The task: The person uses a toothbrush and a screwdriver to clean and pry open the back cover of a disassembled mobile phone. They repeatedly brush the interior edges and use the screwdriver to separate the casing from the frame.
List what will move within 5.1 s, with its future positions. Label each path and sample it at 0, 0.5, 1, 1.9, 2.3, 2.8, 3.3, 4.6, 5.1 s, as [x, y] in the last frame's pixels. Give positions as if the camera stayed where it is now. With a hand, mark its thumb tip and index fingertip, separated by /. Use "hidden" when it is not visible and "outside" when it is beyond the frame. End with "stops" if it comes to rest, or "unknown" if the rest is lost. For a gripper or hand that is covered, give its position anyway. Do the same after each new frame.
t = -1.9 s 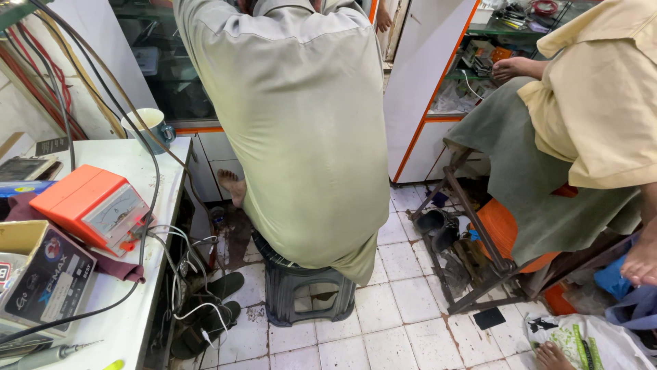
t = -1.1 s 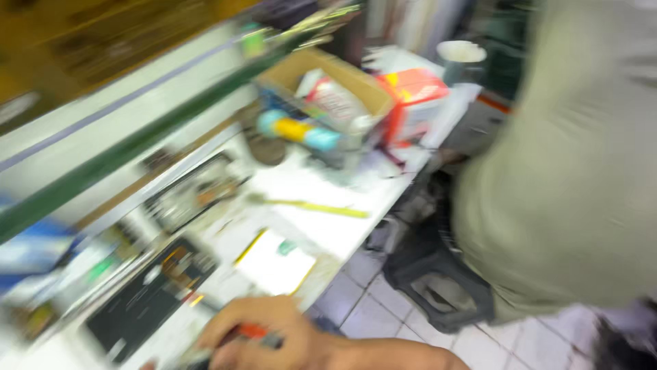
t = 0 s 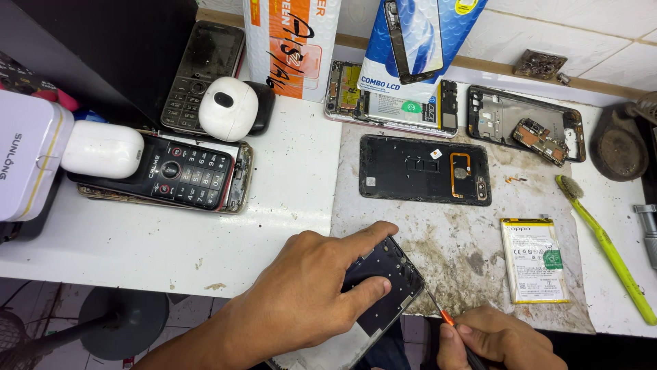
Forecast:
phone display frame: [361, 306] [361, 311] [359, 314] [355, 318] [357, 319] [355, 324] [354, 322] stops
orange and black screwdriver: [457, 339] [463, 345] [455, 351] [454, 349] [488, 330] [493, 310] [492, 312] [489, 339] [483, 336]
left hand: [384, 288]/[388, 227] [381, 292]/[386, 227] [384, 291]/[390, 228] [380, 289]/[383, 230] [383, 290]/[392, 233] [384, 298]/[395, 243] [383, 296]/[393, 240] [380, 292]/[386, 230] [379, 291]/[381, 229]
right hand: [446, 317]/[471, 336] [443, 317]/[462, 326] [434, 316]/[456, 335] [435, 310]/[449, 328] [451, 292]/[458, 276] [458, 279]/[454, 269] [453, 273]/[455, 273] [459, 307]/[470, 305] [452, 304]/[462, 306]

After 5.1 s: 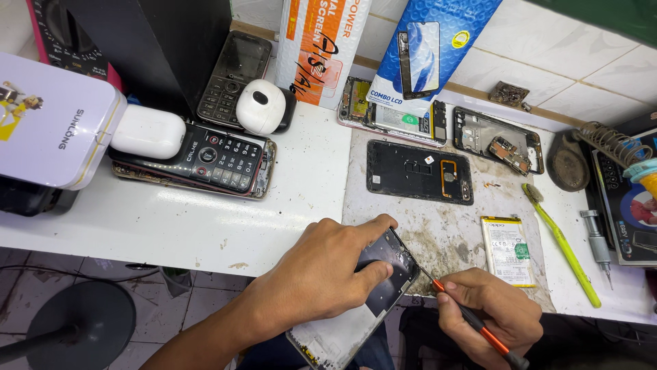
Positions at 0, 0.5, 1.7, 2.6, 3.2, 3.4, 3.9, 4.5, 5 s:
phone display frame: [357, 300] [357, 299] [361, 301] [359, 298] [373, 264] [370, 242] [371, 262] [382, 258] [379, 258]
orange and black screwdriver: [468, 316] [468, 312] [460, 306] [454, 304] [461, 302] [476, 315] [472, 297] [492, 324] [488, 319]
left hand: [385, 272]/[384, 222] [383, 273]/[385, 221] [388, 276]/[394, 233] [387, 273]/[392, 227] [364, 242]/[346, 179] [361, 224]/[342, 168] [359, 299]/[339, 229] [402, 289]/[394, 267] [400, 287]/[395, 267]
right hand: [441, 290]/[450, 291] [435, 285]/[443, 286] [428, 289]/[434, 276] [431, 289]/[444, 274] [434, 291]/[443, 274] [445, 297]/[454, 278] [468, 298]/[461, 266] [480, 314]/[481, 299] [469, 305]/[475, 294]

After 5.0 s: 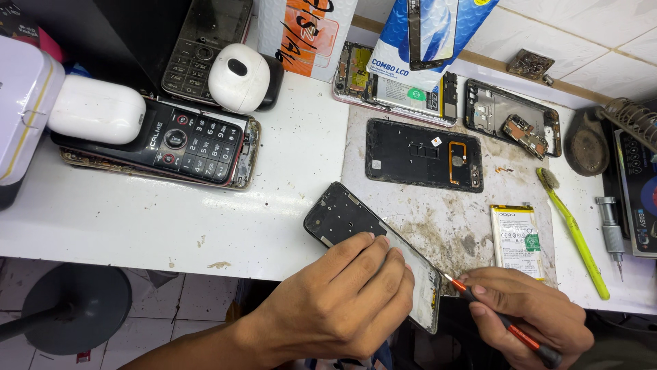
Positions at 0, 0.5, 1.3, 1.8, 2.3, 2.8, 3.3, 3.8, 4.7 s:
orange and black screwdriver: [493, 314] [490, 314] [475, 307] [446, 288] [425, 256] [425, 249] [417, 227] [470, 222] [479, 218]
left hand: [401, 287]/[396, 264] [397, 285]/[394, 264] [389, 297]/[391, 269] [387, 303]/[394, 274] [393, 303]/[402, 275] [396, 301]/[409, 271] [399, 303]/[407, 275] [399, 302]/[407, 276] [387, 302]/[403, 273]
right hand: [472, 299]/[480, 288] [471, 294]/[480, 291] [454, 285]/[462, 274] [436, 265]/[446, 259] [421, 243]/[430, 236] [409, 223]/[417, 221] [402, 213]/[408, 212] [474, 219]/[465, 202] [433, 276]/[440, 207]

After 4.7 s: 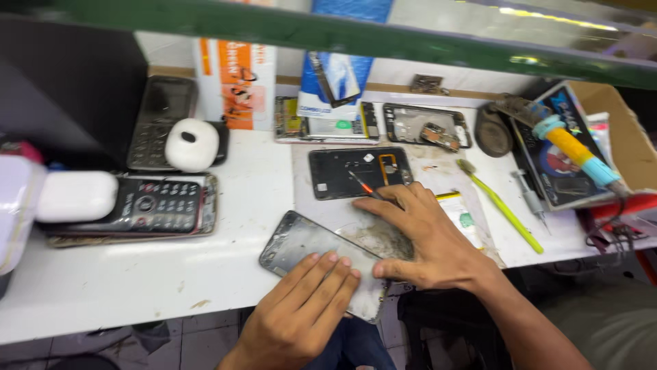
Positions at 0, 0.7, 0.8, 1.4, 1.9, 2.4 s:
phone display frame: [326, 264] [349, 265] stops
orange and black screwdriver: [395, 209] [263, 176] stops
lime green toothbrush: [501, 206] [458, 276] [414, 251] [404, 250] [425, 251] [361, 221]
left hand: [341, 299]/[349, 270] [375, 292]/[375, 273] stops
right hand: [379, 268]/[370, 208] [460, 276]/[466, 273] [428, 258]/[437, 263] [402, 248]/[416, 260] [415, 247]/[434, 256] [380, 228]/[386, 230]

